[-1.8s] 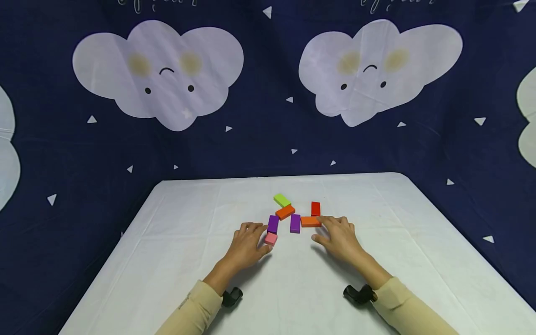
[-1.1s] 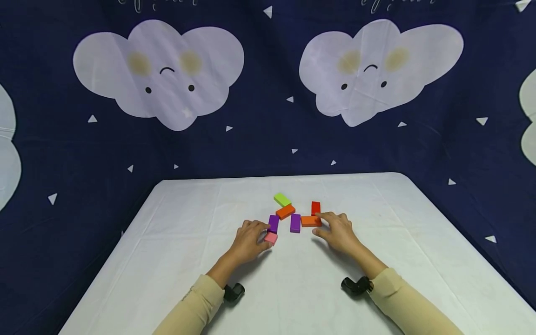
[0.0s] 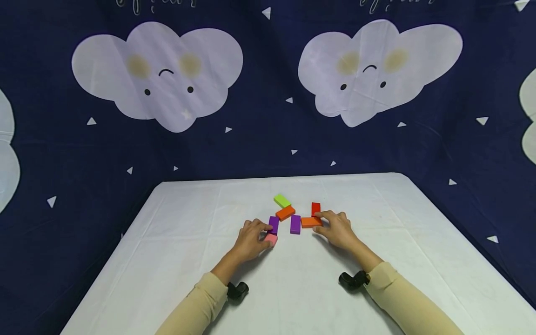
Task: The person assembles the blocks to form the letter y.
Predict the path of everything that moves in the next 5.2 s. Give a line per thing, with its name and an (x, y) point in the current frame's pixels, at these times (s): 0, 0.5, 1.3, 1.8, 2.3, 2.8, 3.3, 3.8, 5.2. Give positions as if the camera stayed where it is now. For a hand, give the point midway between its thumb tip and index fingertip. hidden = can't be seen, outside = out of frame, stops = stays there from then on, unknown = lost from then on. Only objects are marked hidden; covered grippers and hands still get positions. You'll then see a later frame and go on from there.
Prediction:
small pink square block: (271, 240) (271, 240) (271, 241) (271, 242) (272, 242) (274, 244) (277, 252) (281, 259) (287, 272)
orange rectangular block: (311, 222) (311, 222) (311, 223) (311, 224) (312, 224) (314, 227) (313, 235) (312, 242) (308, 260)
left hand: (273, 236) (272, 239) (273, 242) (273, 242) (273, 242) (275, 244) (277, 253) (281, 261) (289, 275)
right hand: (316, 222) (317, 222) (317, 222) (318, 224) (318, 225) (321, 226) (319, 232) (318, 240) (315, 256)

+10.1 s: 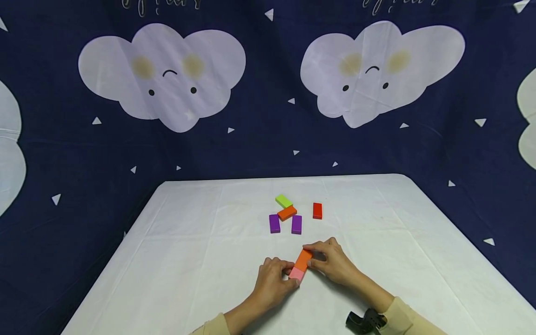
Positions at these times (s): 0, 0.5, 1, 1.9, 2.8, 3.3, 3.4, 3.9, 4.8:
purple rectangular block: (296, 224) (296, 224) (296, 224) (296, 224) (296, 224) (296, 224) (296, 224) (298, 224) (311, 227)
left hand: (298, 276) (297, 274) (296, 268) (304, 263) stops
right hand: (306, 256) (307, 256) (309, 251) (312, 236) (304, 224) (300, 225) (299, 224) (298, 225) (313, 225)

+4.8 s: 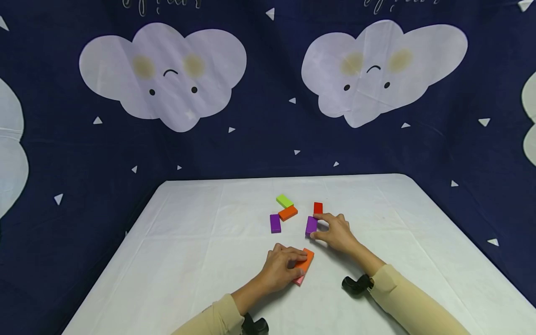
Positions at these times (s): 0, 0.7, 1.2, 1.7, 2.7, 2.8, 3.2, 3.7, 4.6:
purple rectangular block: (312, 227) (318, 236) (318, 237) (318, 237) (317, 239) (317, 239) (315, 243) stops
right hand: (314, 225) (321, 235) (322, 234) (322, 232) (320, 235) (320, 235) (318, 238) stops

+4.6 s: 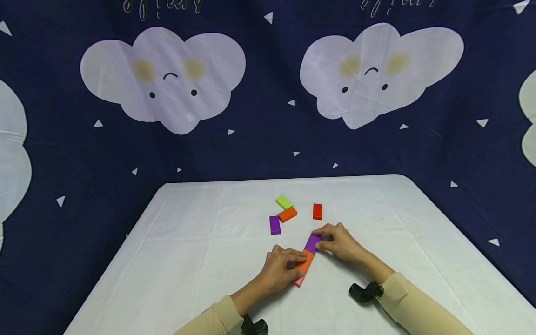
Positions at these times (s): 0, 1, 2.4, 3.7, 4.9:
left hand: (306, 267) (306, 266) (274, 229) (275, 221) (275, 225)
right hand: (315, 240) (315, 239) (307, 255) stops

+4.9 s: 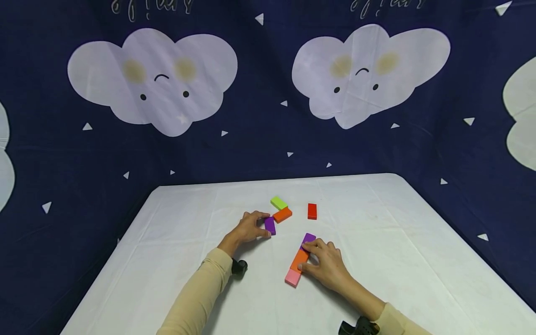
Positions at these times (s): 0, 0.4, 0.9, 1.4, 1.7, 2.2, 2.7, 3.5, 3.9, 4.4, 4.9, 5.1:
purple rectangular block: (270, 226) (267, 226) (266, 239) (268, 253) (269, 258) (269, 261) (269, 263) (269, 262) (270, 265) (273, 269) stops
left hand: (270, 226) (268, 225) (267, 239) (270, 253) (271, 260) (270, 263) (266, 254) (267, 257) (268, 260) (270, 263) stops

